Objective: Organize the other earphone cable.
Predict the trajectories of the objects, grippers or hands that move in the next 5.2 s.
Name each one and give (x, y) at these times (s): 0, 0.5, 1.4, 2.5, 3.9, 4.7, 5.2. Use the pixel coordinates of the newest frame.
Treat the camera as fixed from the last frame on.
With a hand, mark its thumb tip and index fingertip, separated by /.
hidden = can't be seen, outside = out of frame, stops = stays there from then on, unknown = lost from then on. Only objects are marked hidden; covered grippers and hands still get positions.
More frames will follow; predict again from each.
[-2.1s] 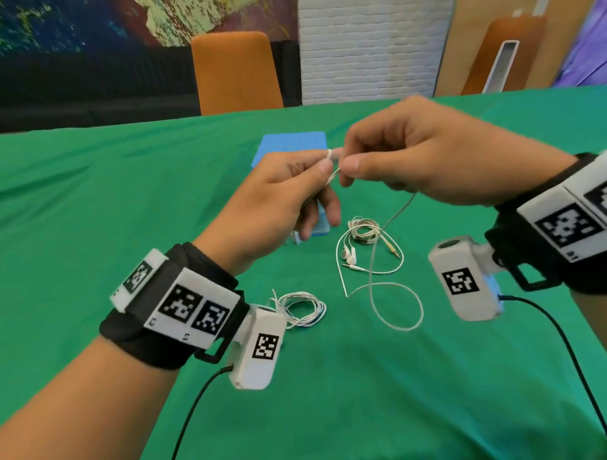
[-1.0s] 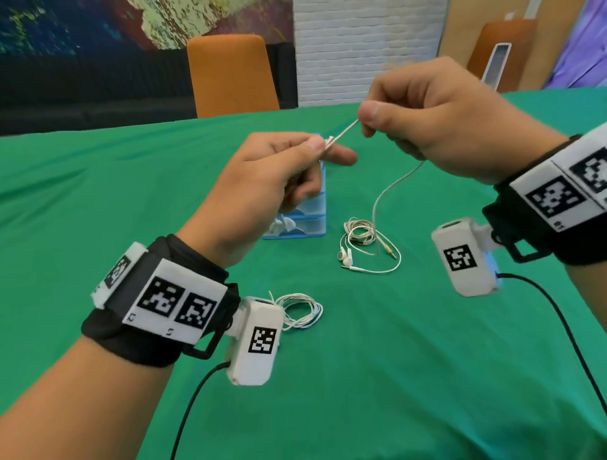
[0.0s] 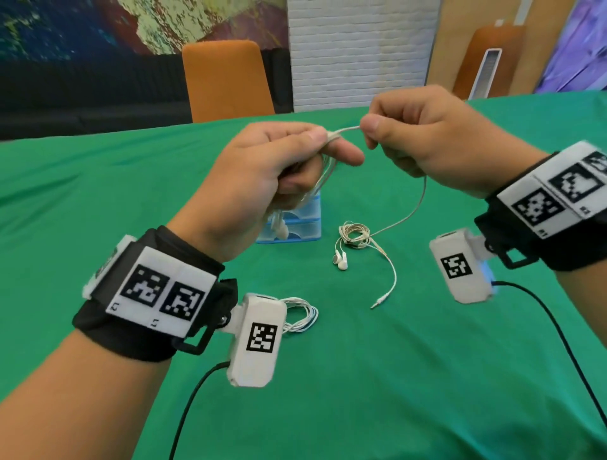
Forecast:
white earphone cable: (324, 169) (300, 165) (323, 153) (336, 196) (334, 201) (345, 225) (386, 289)
left hand: (317, 133)/(350, 155) (300, 132)/(317, 116) (316, 155)/(334, 160) (315, 178)/(314, 178) (315, 184)/(317, 184) (325, 211)/(329, 199) (353, 269)/(356, 255)
right hand: (365, 122)/(375, 150) (331, 207)/(343, 231) (329, 192)/(338, 217) (338, 170)/(338, 175) (344, 205)/(349, 174) (354, 217)/(353, 198) (387, 275)/(384, 262)

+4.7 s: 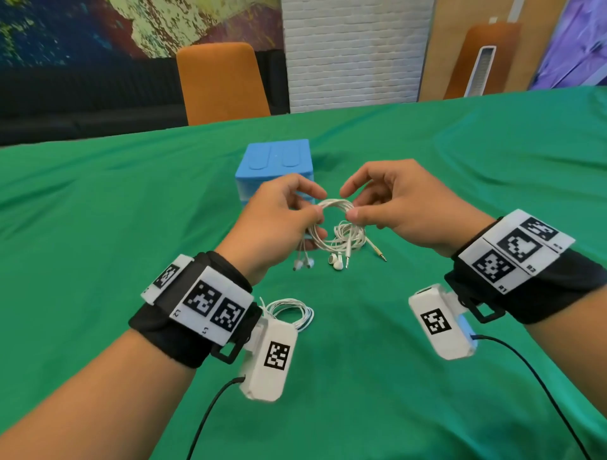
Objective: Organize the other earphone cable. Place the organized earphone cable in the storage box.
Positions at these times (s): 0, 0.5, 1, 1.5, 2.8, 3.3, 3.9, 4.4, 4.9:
white earphone cable: (334, 226) (376, 288) (379, 290) (365, 292) stops
translucent plastic drawer: (252, 189) (252, 189) (252, 189) (252, 189) (272, 196) (271, 226) (273, 212) stops
left hand: (317, 211)/(321, 200) (347, 268)/(351, 254) (363, 286)/(355, 292) (333, 256)/(336, 259) (263, 180)/(259, 200) (254, 212)/(239, 201) (241, 171)/(244, 166) (244, 170)/(250, 165) (223, 182)/(227, 189)
right hand: (347, 217)/(345, 198) (381, 274)/(379, 261) (385, 279)/(383, 272) (374, 254)/(372, 254) (315, 169)/(281, 158) (318, 161)/(281, 158) (323, 162)/(286, 159) (281, 277)/(275, 280) (284, 302)/(286, 297)

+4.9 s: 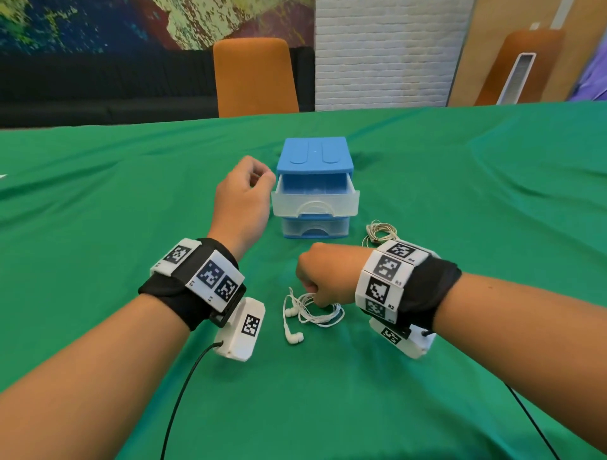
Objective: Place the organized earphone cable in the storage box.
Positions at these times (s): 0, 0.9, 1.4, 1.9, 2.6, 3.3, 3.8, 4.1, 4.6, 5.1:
white earphone cable: (318, 310) (329, 314) (335, 247) (328, 148) (321, 194) (320, 190) (321, 178) hidden hidden hidden
translucent plastic drawer: (316, 203) (316, 203) (316, 203) (316, 203) (316, 203) (311, 205) (316, 188) stops
left hand: (269, 173)/(271, 180) (316, 306)/(318, 278) (330, 247)/(332, 216) (326, 132)/(321, 115) (303, 189)/(306, 190) (295, 170)/(302, 154) (303, 200)/(303, 156) (301, 189)/(306, 159) (302, 188)/(307, 161) (299, 196)/(299, 201)
right hand: (317, 294)/(318, 289) (322, 301)/(322, 291) (324, 237)/(334, 234) (328, 135)/(335, 138) (313, 181)/(323, 181) (327, 211)/(318, 175) (328, 194)/(324, 153) (330, 186)/(319, 157) (330, 182)/(318, 158) (334, 167)/(318, 156)

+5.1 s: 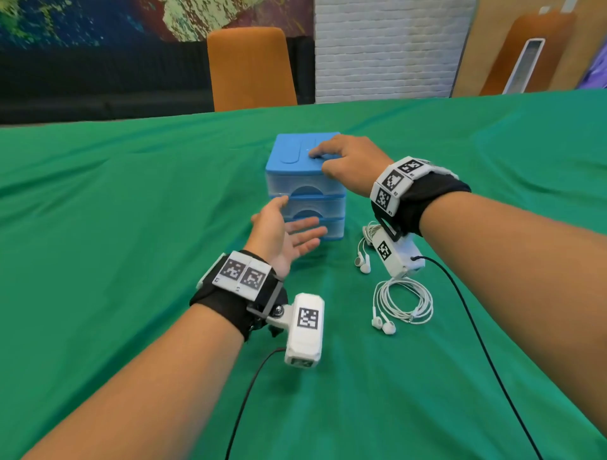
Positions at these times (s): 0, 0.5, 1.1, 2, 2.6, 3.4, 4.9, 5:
beige earphone cable: (370, 236) (370, 236) (370, 236) (370, 236) (377, 243) (320, 154) (298, 222) (299, 222)
translucent plastic drawer: (308, 208) (308, 227) (305, 246) stops
left hand: (289, 198)/(290, 203) (279, 215)/(302, 224) (257, 237)/(249, 234) (287, 166)/(301, 164) (290, 169)/(303, 167) (276, 152)/(300, 160) (294, 211)/(292, 212) (294, 211)/(291, 213)
right hand: (327, 166)/(311, 154) (329, 166)/(310, 156) (331, 167)/(312, 154) (386, 232)/(378, 219) (380, 233)/(387, 232) (333, 137)/(334, 136) (329, 226)/(319, 220) (328, 228)/(320, 228)

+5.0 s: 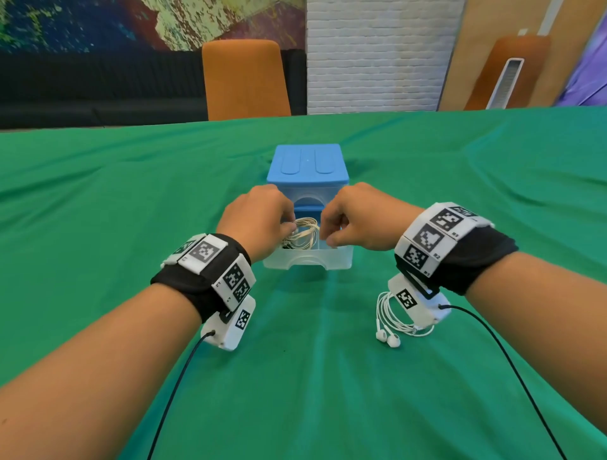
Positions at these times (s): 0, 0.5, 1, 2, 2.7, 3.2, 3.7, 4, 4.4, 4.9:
beige earphone cable: (303, 234) (310, 234) (311, 227) (306, 222) hidden hidden hidden hidden hidden hidden
translucent plastic drawer: (308, 258) (309, 258) (310, 248) (313, 238) (310, 219) stops
translucent plastic drawer: hidden hidden hidden hidden (311, 239) (311, 239) (311, 239) (309, 239) (311, 270) (333, 284)
left hand: (296, 222)/(292, 224) (300, 227)/(298, 224) (298, 217)/(303, 223) (309, 243)/(299, 170) (295, 215)/(300, 178) (299, 213)/(302, 180) (279, 221)/(278, 224) (281, 219)/(294, 225) (276, 254)/(291, 266) (242, 265)/(252, 265)
right hand: (331, 239)/(322, 239) (326, 258)/(315, 175) (322, 251)/(318, 229) (323, 237)/(323, 164) (331, 217)/(321, 174) (327, 209)/(320, 172) (330, 199)/(318, 169) (333, 198)/(319, 168) (339, 201)/(320, 170) (338, 202)/(320, 172)

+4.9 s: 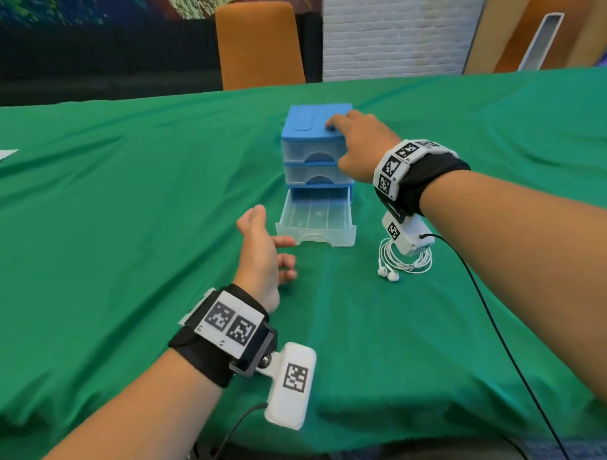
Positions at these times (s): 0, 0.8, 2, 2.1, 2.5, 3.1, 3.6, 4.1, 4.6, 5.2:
white earphone cable: (404, 258) (404, 258) (371, 219) (370, 216) (370, 216) (327, 173) (321, 204) (318, 207) (314, 198) (320, 190)
translucent plastic drawer: (316, 235) (316, 235) (316, 235) (316, 235) (316, 235) (316, 235) (316, 235) (311, 219) (318, 212) (320, 202)
left hand: (258, 209)/(267, 212) (284, 129)/(290, 120) (364, 213)/(353, 206) (366, 216)/(356, 212) (379, 213)/(369, 215) (318, 167)/(316, 163) (302, 197)/(306, 196) (298, 201)/(311, 205) (306, 152)/(304, 120) (312, 206)/(307, 132)
right hand: (346, 155)/(330, 127) (370, 142)/(356, 122) (369, 196)/(368, 195) (366, 195)/(367, 192) (364, 195)/(366, 191) (337, 166)/(335, 152) (336, 195)/(330, 191) (322, 230)/(326, 216) (323, 196)/(324, 182) (337, 204)/(326, 131)

